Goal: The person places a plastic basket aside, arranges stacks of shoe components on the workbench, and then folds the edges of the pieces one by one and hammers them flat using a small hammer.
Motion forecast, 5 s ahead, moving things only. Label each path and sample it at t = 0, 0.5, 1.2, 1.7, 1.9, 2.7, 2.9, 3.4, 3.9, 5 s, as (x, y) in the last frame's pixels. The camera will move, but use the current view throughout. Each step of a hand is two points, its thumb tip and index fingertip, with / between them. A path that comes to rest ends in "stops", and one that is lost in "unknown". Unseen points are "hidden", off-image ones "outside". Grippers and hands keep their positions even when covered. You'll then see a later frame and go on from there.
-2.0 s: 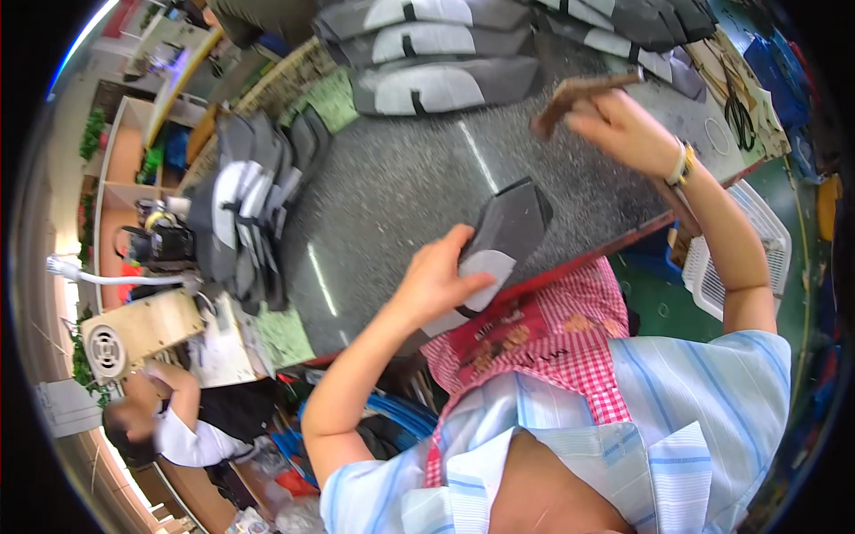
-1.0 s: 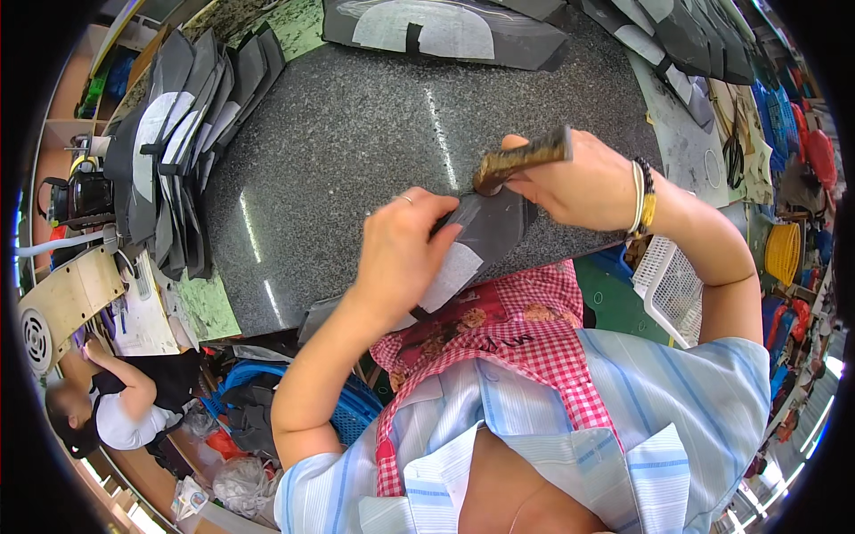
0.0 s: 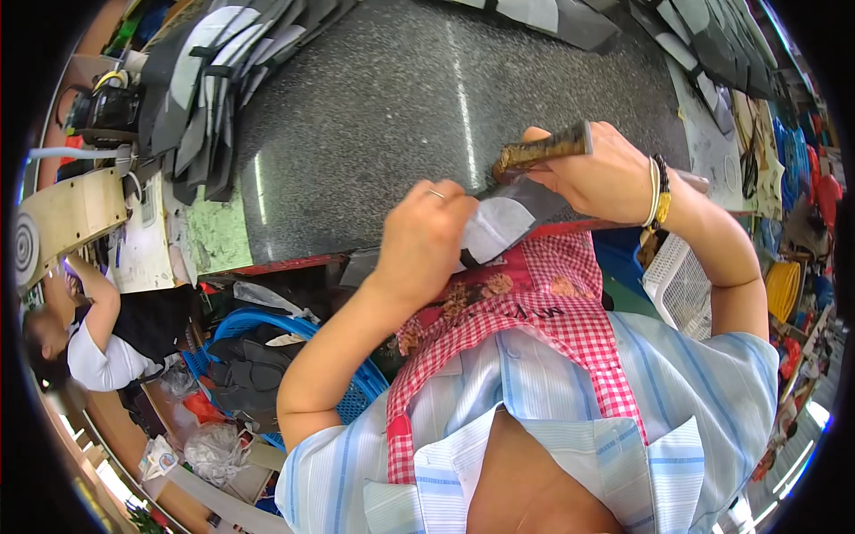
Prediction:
small wooden-handled hammer: (564, 151) (619, 142) (573, 142) (531, 184) (513, 219) (547, 123) (692, 130) (667, 183) (639, 156) (635, 224)
gray shoe piece with white patch: (474, 232) (526, 191) (524, 204) (522, 213) (524, 210) (511, 204) (444, 60) (199, 49) stops
gray shoe piece with white patch: hidden hidden hidden hidden hidden hidden hidden outside outside (497, 206)
left hand: (463, 215)/(470, 207) (510, 167)/(513, 150) (471, 212)/(481, 201) (425, 230)/(432, 218) (417, 229)/(414, 217) (501, 244)/(511, 193) (307, 74)/(338, 28) outside outside (470, 242)/(486, 162)
right hand: (539, 180)/(520, 165) (598, 149)/(592, 136) (554, 180)/(534, 160) (509, 212)/(491, 192) (488, 230)/(484, 213) (516, 119)/(502, 110) (678, 97)/(672, 104) (654, 156)/(649, 163) (632, 143)/(624, 136) (606, 226)/(608, 210)

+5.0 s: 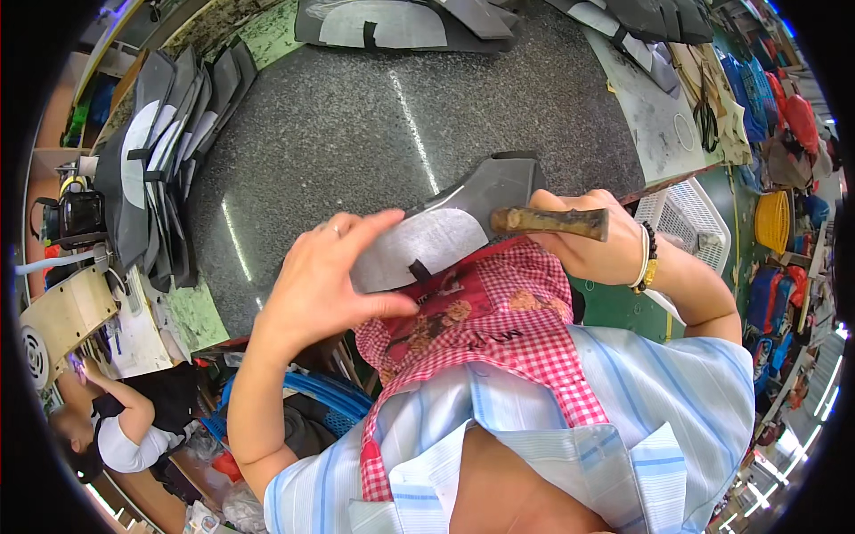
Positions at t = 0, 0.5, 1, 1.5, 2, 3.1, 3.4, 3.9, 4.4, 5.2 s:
small wooden-handled hammer: (568, 224) (572, 169) (540, 167) (519, 165) (486, 201) (479, 207) (451, 206) (418, 227) (594, 99) outside
gray shoe piece with white patch: (418, 247) (423, 247) (407, 256) (419, 256) (424, 267) (476, 221) (468, 219) (461, 225) (459, 170) (134, 165)
left hand: (402, 287)/(397, 207) (466, 180)/(472, 168) (454, 214)/(465, 189) (427, 235)/(431, 220) (387, 254)/(388, 242) (381, 255)/(387, 243) (379, 263)/(383, 248) (369, 268)/(359, 258) (338, 190)/(349, 147) outside
right hand: (536, 236)/(535, 218) (538, 189)/(526, 171) (527, 184)/(502, 169) (506, 202)/(479, 183) (476, 224)/(432, 210) (463, 233)/(451, 221) (430, 245)/(420, 229) (399, 250)/(390, 237) (565, 70)/(557, 68) (475, 0)/(478, 5)

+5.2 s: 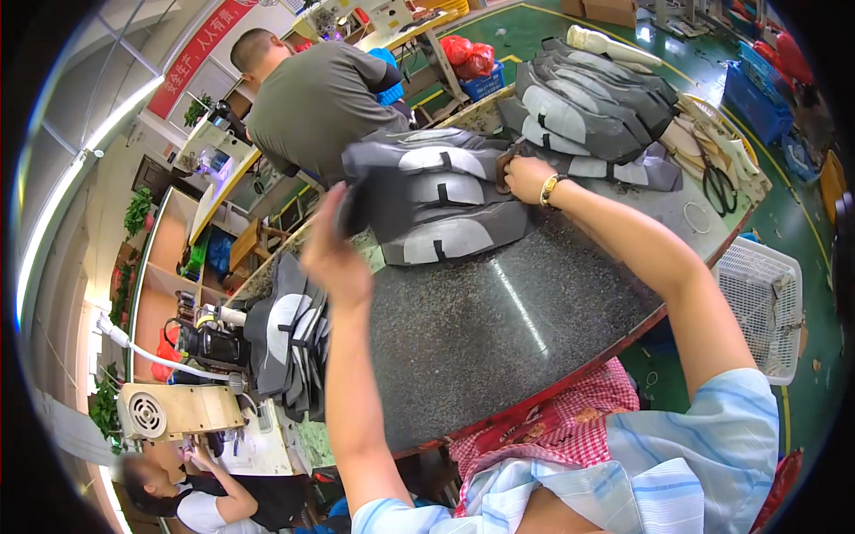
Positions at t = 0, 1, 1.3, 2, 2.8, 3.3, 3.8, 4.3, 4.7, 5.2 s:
small wooden-handled hammer: (514, 168) (599, 344) (593, 325) (598, 297) (576, 332) (571, 294) (567, 324) (545, 354) (521, 364) (511, 383)
gray shoe piece with white patch: (381, 194) (513, 387) (514, 389) (519, 398) (510, 405) (535, 361) (538, 366) (536, 381) (532, 382) (528, 385)
left hand: (341, 229)/(341, 203) (536, 327)/(534, 322) (537, 332)/(535, 323) (536, 341)/(538, 331) (521, 378)/(524, 365) (526, 339)/(526, 336) (511, 365)/(513, 354) (484, 388)/(490, 379) (461, 400)/(467, 395) (457, 403)/(452, 393)
right hand: (508, 182)/(513, 182) (578, 363)/(576, 348) (576, 350)/(565, 340) (578, 319)/(575, 313) (569, 347)/(554, 340) (559, 322)/(542, 317) (562, 335)/(542, 327) (539, 367)/(524, 355) (515, 382)/(499, 377) (499, 391)/(493, 382)

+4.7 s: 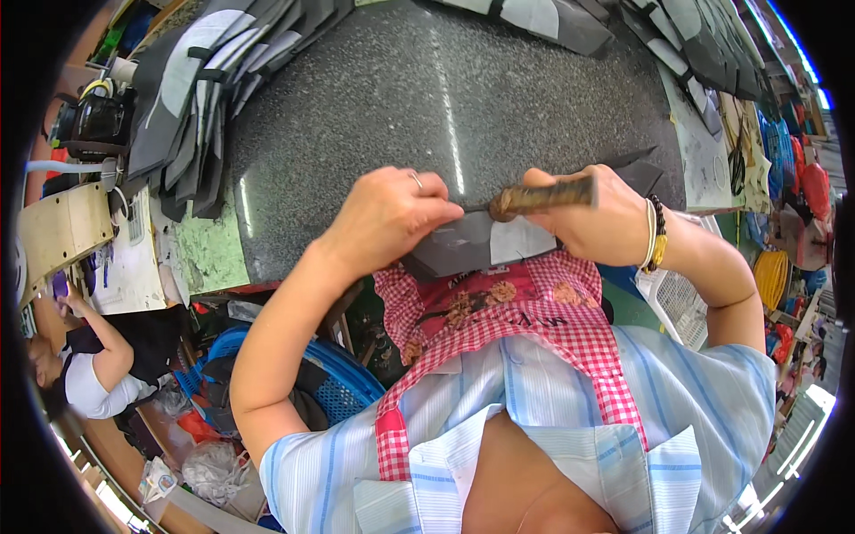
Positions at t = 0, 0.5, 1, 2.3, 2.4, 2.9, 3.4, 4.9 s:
small wooden-handled hammer: (561, 199) (537, 218) (510, 174) (640, 84) (630, 182) (633, 196) (611, 187) (521, 186)
gray shoe piece with white patch: (541, 227) (538, 228) (537, 220) (170, 102) stops
gray shoe piece with white patch: hidden hidden hidden (483, 223) (482, 218) (486, 217) (475, 228) (481, 242)
left hand: (443, 220)/(453, 215) (434, 223)/(434, 206) (486, 252)/(481, 230) (469, 215)/(461, 184) (469, 205)/(466, 175) (551, 177)/(554, 170) (527, 200)/(542, 182) (438, 220)/(443, 212)
right hand: (542, 218)/(522, 204) (513, 224)/(511, 207) (489, 192)/(480, 174) (610, 96)/(595, 91) (607, 197)/(591, 182) (608, 208)/(601, 194) (596, 193)/(581, 174) (503, 208)/(480, 194)

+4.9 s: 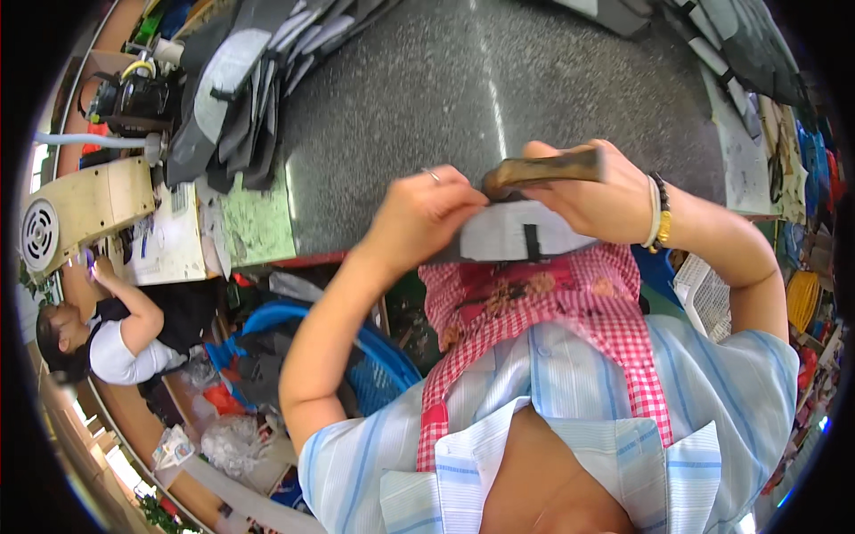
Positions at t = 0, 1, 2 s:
small wooden-handled hammer: (564, 172) (575, 173) (724, 90)
gray shoe piece with white patch: (524, 227) (572, 209) (169, 52)
left hand: (482, 203)/(487, 196) (475, 218)/(472, 200) (174, 110)/(166, 78)
right hand: (546, 193)/(524, 179) (544, 196)/(539, 177) (704, 36)/(698, 38)

